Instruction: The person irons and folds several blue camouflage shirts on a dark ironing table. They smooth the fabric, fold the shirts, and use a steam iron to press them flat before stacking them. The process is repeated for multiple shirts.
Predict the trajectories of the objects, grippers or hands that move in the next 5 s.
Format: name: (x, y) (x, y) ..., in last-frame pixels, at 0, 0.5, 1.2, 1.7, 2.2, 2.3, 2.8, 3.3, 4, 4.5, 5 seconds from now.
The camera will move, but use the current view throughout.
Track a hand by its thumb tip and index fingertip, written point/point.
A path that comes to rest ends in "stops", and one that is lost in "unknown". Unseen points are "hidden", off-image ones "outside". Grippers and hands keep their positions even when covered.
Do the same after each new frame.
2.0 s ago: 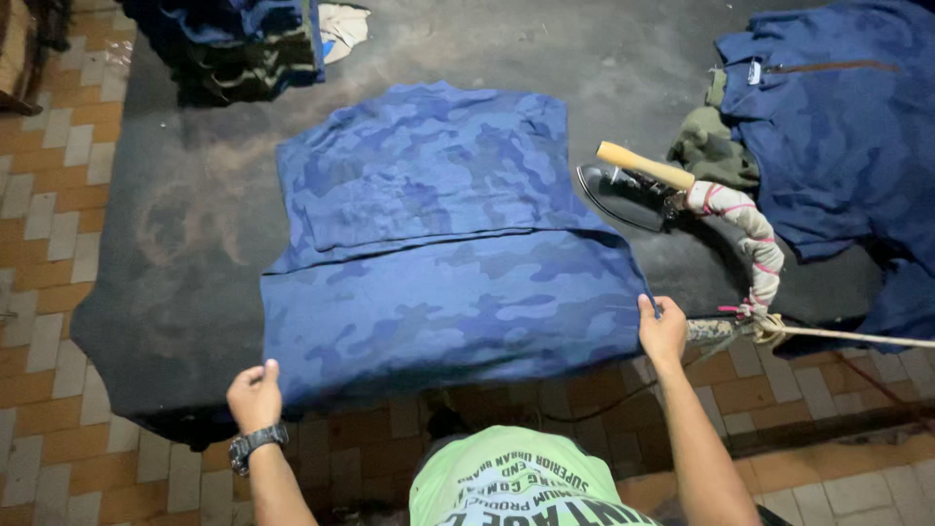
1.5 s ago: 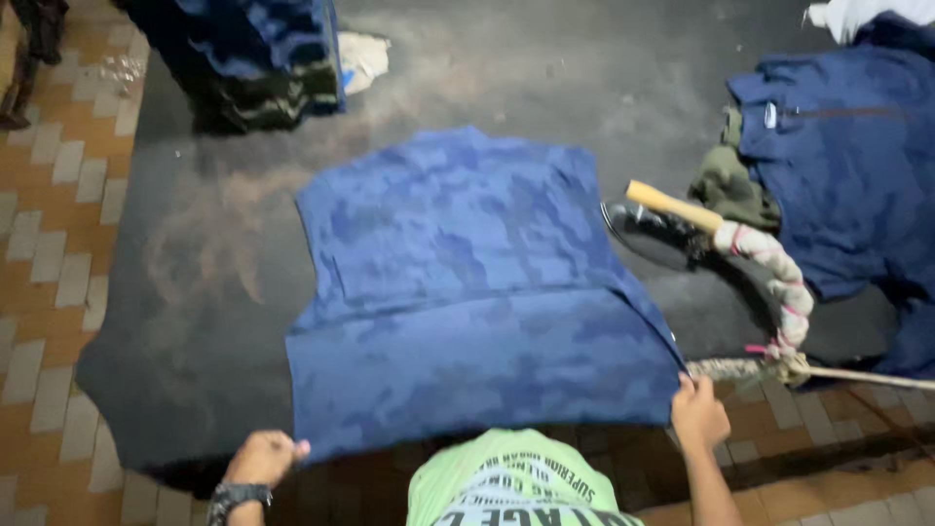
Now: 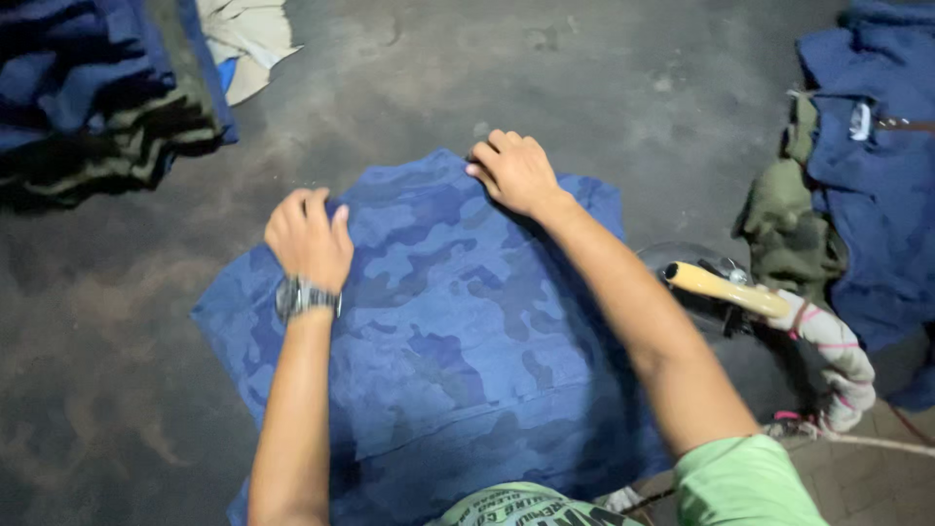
blue camouflage zip-neck shirt: (438, 351) (456, 349) (463, 355) (456, 365) (449, 398) (448, 394) (458, 411) (467, 358) (466, 415) (475, 346) (474, 349)
left hand: (344, 211)/(328, 194) (326, 387)/(298, 376) (296, 347)/(267, 327) (298, 328)/(263, 313) (479, 397)/(473, 382) (491, 403)/(483, 385) (267, 402)/(263, 386) (57, 480)/(20, 470) (152, 459)/(165, 459) (300, 288)/(286, 266) (297, 336)/(269, 311)
right hand: (469, 170)/(478, 160) (609, 222)/(603, 205) (582, 378)/(594, 360) (655, 396)/(649, 371) (596, 273)/(582, 257) (626, 270)/(611, 253) (592, 282)/(582, 261) (359, 417)/(358, 374) (425, 362)/(413, 331) (606, 292)/(599, 284) (585, 285)/(604, 275)

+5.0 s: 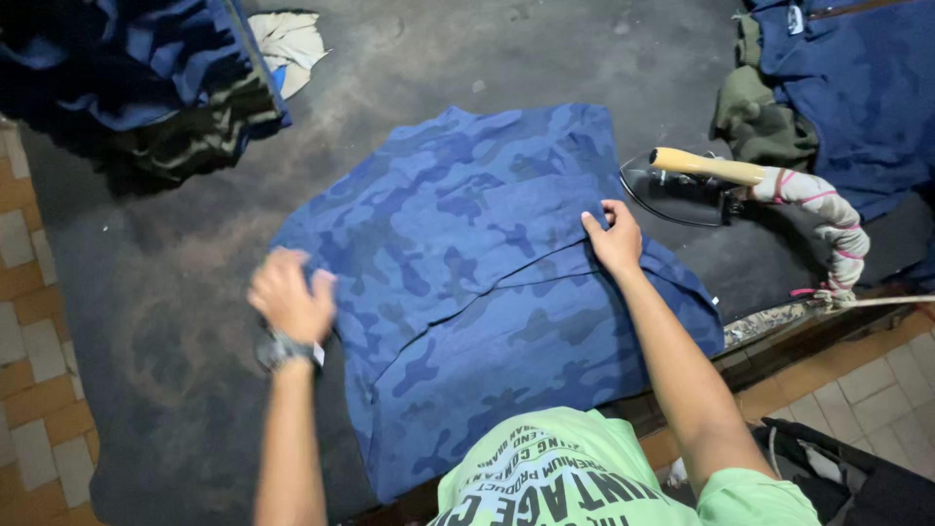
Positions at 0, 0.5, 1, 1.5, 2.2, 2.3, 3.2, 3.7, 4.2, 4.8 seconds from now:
blue camouflage zip-neck shirt: (489, 281) (477, 287) (482, 280) (500, 291) (486, 270) (476, 287) (439, 277) (435, 278) (423, 279) (442, 274)
left hand: (333, 277)/(309, 258) (299, 420)/(295, 409) (334, 420)/(307, 405) (601, 233)/(588, 213) (574, 169)/(566, 171) (523, 191)/(521, 182) (442, 154)/(418, 126) (522, 260)/(495, 223) (495, 338)/(480, 344) (494, 354)/(478, 353)
right hand: (585, 216)/(602, 206) (594, 208)/(593, 201) (699, 283)/(709, 265) (726, 319)/(757, 325) (675, 416)/(676, 411) (634, 454)/(636, 445) (603, 383)/(613, 373) (596, 378)/(609, 375) (588, 354)/(590, 345) (577, 336)/(583, 334)

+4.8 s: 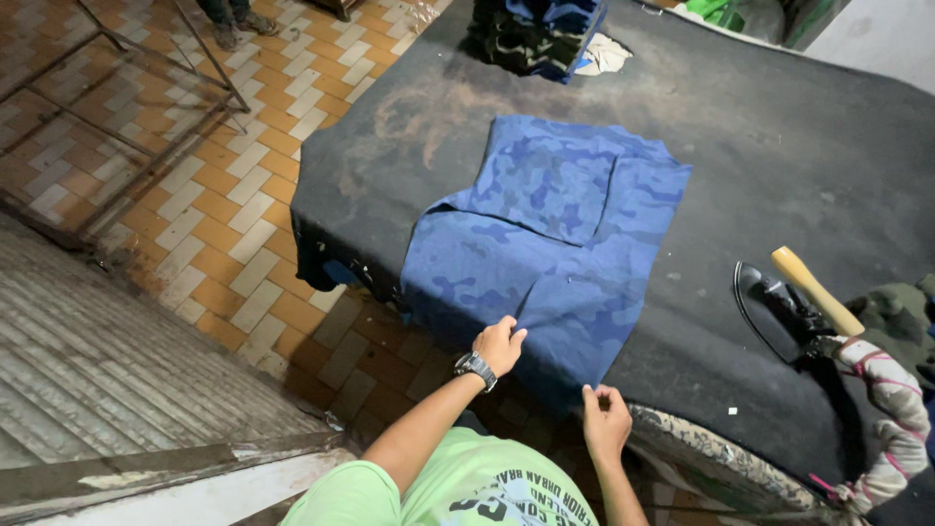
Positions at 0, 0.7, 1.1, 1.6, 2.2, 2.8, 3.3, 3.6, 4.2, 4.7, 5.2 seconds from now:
blue camouflage zip-neck shirt: (544, 251) (543, 253) (556, 261) (532, 244) (542, 232) (569, 253) (579, 249) (566, 242) (553, 251) (561, 254) (574, 245)
left hand: (524, 332)/(514, 324) (519, 336)/(516, 327) (460, 308)/(442, 291) (398, 306)/(386, 303) (462, 188)/(447, 189) (590, 204)/(583, 197) (591, 224)/(588, 198) (579, 211)/(571, 182) (575, 192)/(572, 161) (588, 184)/(573, 151) (506, 314)/(509, 281)
right hand: (589, 386)/(594, 394) (580, 397)/(608, 390) (564, 372)/(581, 346) (471, 349)/(478, 333) (422, 325)/(433, 334) (521, 397)/(519, 392) (554, 357)/(568, 365) (583, 255)/(600, 247) (592, 199)/(614, 181) (597, 205)/(620, 189) (544, 354)/(557, 351)

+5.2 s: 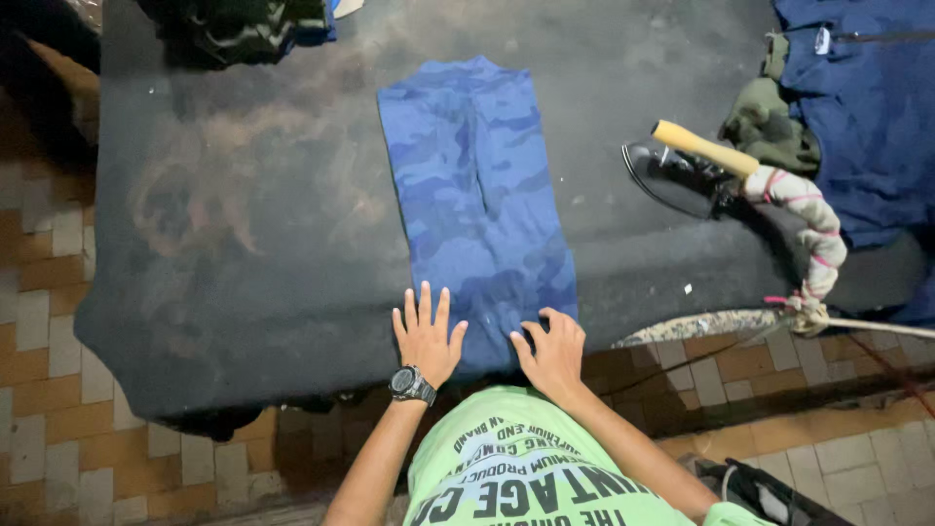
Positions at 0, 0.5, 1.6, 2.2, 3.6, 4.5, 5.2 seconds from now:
blue camouflage zip-neck shirt: (479, 216) (475, 218) (480, 237) (476, 232) (464, 173) (476, 173) (467, 169)
left hand: (462, 324)/(444, 292) (444, 353)/(432, 349) (486, 417)/(482, 392) (464, 397)/(477, 386) (376, 157)/(377, 157) (429, 205)/(417, 224) (419, 248)/(420, 251)
right hand: (519, 336)/(526, 323) (533, 349)/(540, 347) (561, 407)/(562, 379) (570, 370)/(555, 360) (549, 123)/(549, 119) (549, 185)/(558, 185) (553, 219)/(551, 218)

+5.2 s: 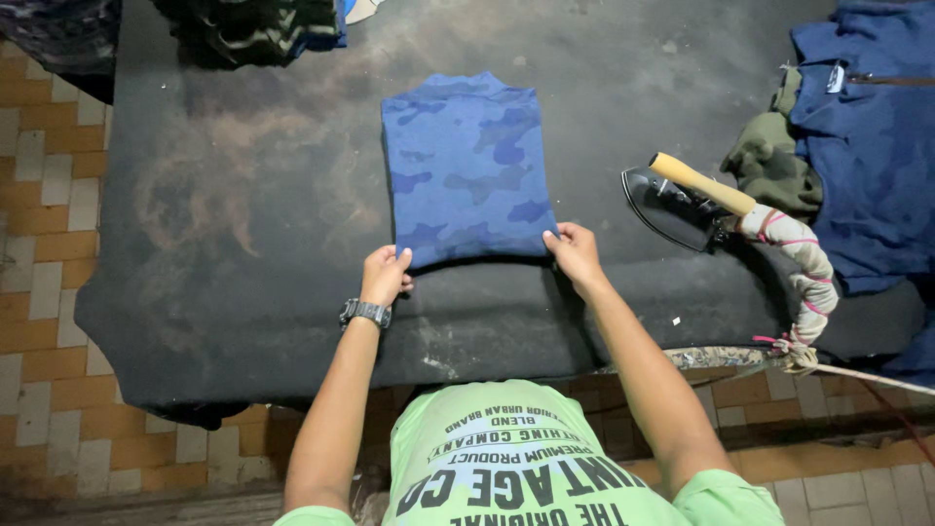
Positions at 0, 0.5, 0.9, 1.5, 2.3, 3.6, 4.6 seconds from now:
blue camouflage zip-neck shirt: (466, 175) (485, 223) (488, 227) (481, 231) (494, 211) (475, 212) (481, 226)
steam iron with wooden handle: (684, 202) (684, 202) (684, 202) (684, 202) (677, 195) (503, 240) (614, 182)
left hand: (411, 250)/(411, 252) (420, 229)/(409, 230) (411, 171)/(401, 181) (400, 155)/(391, 159) (437, 292)/(434, 293) (435, 300)/(436, 305) (455, 290)/(436, 261)
right hand: (546, 234)/(545, 232) (555, 235)/(569, 228) (537, 153)/(547, 157) (538, 139)/(548, 138) (675, 185)/(706, 175) (512, 250)/(523, 217) (620, 181)/(638, 160)

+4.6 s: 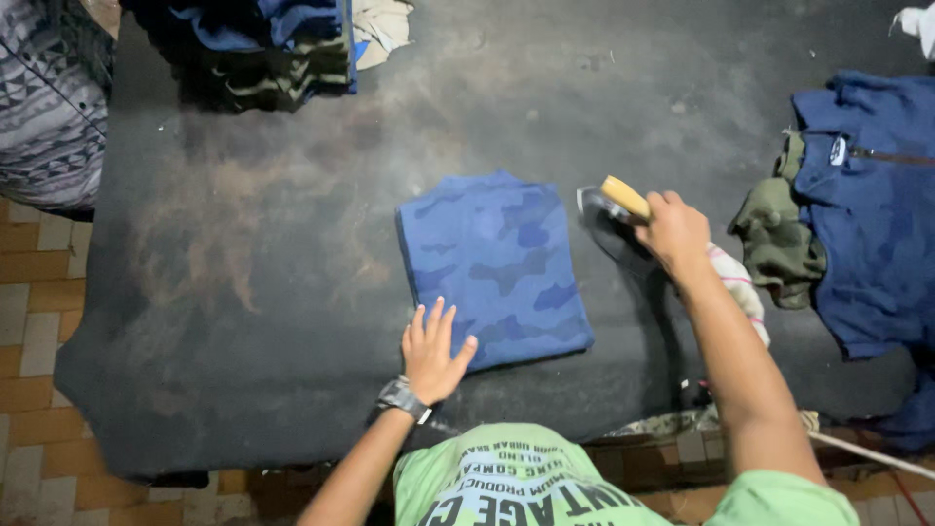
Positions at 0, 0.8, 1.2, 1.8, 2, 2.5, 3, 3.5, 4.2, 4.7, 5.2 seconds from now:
blue camouflage zip-neck shirt: (494, 272) (497, 160) (483, 243) (482, 240) (481, 241) (479, 237) (481, 234) (482, 232) (486, 245) (490, 228) (490, 228)
steam iron with wooden handle: (625, 222) (677, 204) (677, 204) (677, 204) (677, 204) (677, 204) (677, 204) (658, 211) (448, 156) (482, 296) (511, 191)
left hand: (469, 339)/(449, 309) (384, 211)/(372, 211) (401, 315)/(412, 299) (424, 326)/(420, 318) (414, 232)/(399, 238) (397, 159)/(399, 182) (395, 159)/(392, 167) (401, 153)/(398, 161) (437, 297)/(423, 296) (390, 297)/(373, 276) (447, 267)/(429, 233)
right hand: (634, 225)/(651, 203) (599, 180)/(595, 169) (574, 301)/(563, 279) (563, 290)/(578, 275) (552, 230)/(570, 218) (542, 144)/(540, 157) (542, 146)/(558, 139) (657, 201)/(681, 198) (442, 159)/(451, 132) (495, 315)/(484, 291) (514, 209)/(521, 175)

